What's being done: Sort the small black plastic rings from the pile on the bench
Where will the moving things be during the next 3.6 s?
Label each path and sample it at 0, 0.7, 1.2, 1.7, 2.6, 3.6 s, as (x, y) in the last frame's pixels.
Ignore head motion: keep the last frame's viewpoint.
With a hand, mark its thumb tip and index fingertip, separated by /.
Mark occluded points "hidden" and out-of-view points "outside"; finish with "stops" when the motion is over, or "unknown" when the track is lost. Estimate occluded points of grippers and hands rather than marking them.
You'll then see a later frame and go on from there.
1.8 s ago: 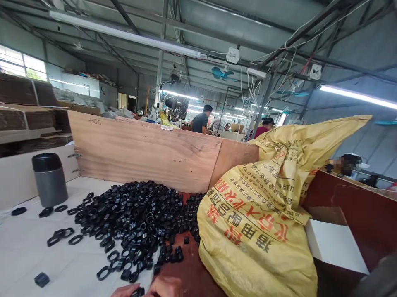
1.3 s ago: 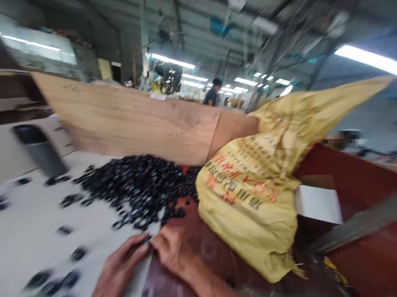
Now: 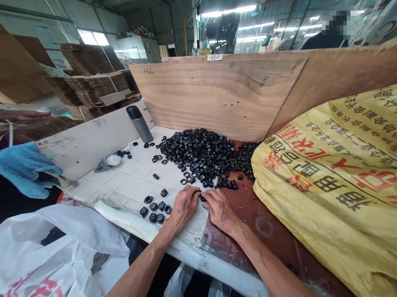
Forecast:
left hand: (198, 191)/(202, 190) (199, 205)/(201, 197) (203, 206)/(201, 197) (205, 206)/(205, 197) (205, 206)/(205, 197) (204, 208)/(209, 203)
right hand: (206, 204)/(200, 195) (211, 203)/(207, 200) (207, 203)/(206, 200) (210, 202)/(208, 196) (209, 202)/(208, 205) (208, 200)/(209, 208)

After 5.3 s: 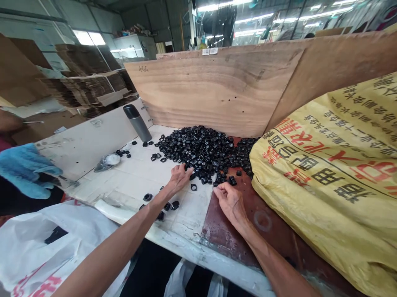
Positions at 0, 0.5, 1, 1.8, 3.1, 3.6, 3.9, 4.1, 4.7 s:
black plastic ring piece: hidden hidden hidden hidden (206, 210) (217, 215) (215, 215) (212, 211) (210, 210)
left hand: (191, 168)/(189, 166) (207, 186)/(203, 177) (207, 186)/(202, 178) (204, 184)/(199, 178) (208, 216)/(206, 204) (214, 219)/(219, 213) (211, 219)/(213, 212) (211, 218)/(210, 209) (209, 214)/(208, 207)
right hand: (217, 188)/(218, 192) (219, 186)/(218, 177) (233, 191)/(248, 185) (259, 209)/(288, 198) (230, 206)/(235, 205) (228, 226)/(232, 219) (219, 217)/(220, 218) (220, 212)/(215, 208) (216, 213)/(213, 207)

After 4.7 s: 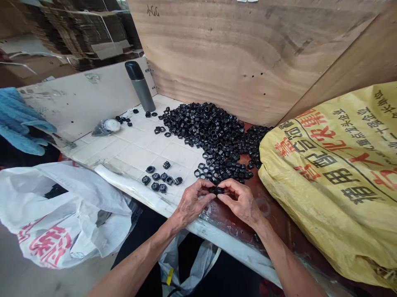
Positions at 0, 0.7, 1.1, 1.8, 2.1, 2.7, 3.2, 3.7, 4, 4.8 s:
left hand: (215, 194)/(214, 188) (214, 194)/(215, 187) (215, 196)/(216, 188) (215, 194)/(215, 190) (216, 194)/(215, 190) (217, 197)/(217, 192) (214, 194)/(212, 188) (214, 196)/(213, 190) (214, 198)/(213, 191) (201, 192)/(201, 186)
right hand: (221, 194)/(218, 189) (219, 193)/(217, 185) (217, 192)/(219, 182) (218, 192)/(216, 189) (218, 192)/(215, 190) (220, 190)/(217, 193) (218, 194)/(222, 202) (218, 193)/(217, 195) (218, 195)/(216, 193) (235, 224)/(236, 225)

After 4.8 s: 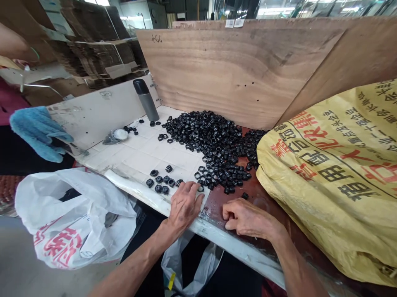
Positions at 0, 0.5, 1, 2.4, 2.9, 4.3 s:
black plastic ring piece: hidden (195, 187) (211, 193) (208, 192) (209, 195) hidden
left hand: (200, 192)/(201, 187) (196, 190)/(198, 187) (210, 200)/(210, 188) (207, 197)/(207, 190) (208, 199)/(209, 191) (205, 189)/(212, 185)
right hand: (233, 222)/(234, 223) (222, 197)/(219, 201) (217, 192)/(221, 194) (211, 197)/(216, 204) (214, 192)/(215, 199) (218, 193)/(212, 191)

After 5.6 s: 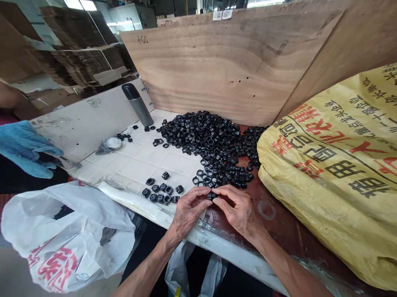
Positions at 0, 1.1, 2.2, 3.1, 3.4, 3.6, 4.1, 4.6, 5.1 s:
black plastic ring piece: (212, 196) (209, 196) (209, 202) hidden hidden hidden (187, 187) stops
black plastic ring piece: hidden hidden hidden hidden hidden (210, 203) (206, 192) (208, 195) (209, 196)
thin black plastic ring: hidden hidden hidden hidden (216, 185) (217, 185) (216, 188) (211, 194) (211, 194)
left hand: (211, 202)/(211, 193) (208, 200)/(210, 193) (205, 208)/(209, 201) (204, 191)/(205, 193) (207, 194)/(210, 197) (212, 203)/(214, 200) (208, 196)/(206, 187) (209, 200)/(208, 192) (209, 202)/(209, 196)
right hand: (217, 197)/(212, 193) (214, 202)/(216, 205) (211, 204)/(213, 206) (219, 213)/(221, 217) (221, 187)/(217, 185) (222, 187)/(219, 184) (218, 190)/(216, 186) (215, 196)/(211, 192) (213, 197)/(211, 196)

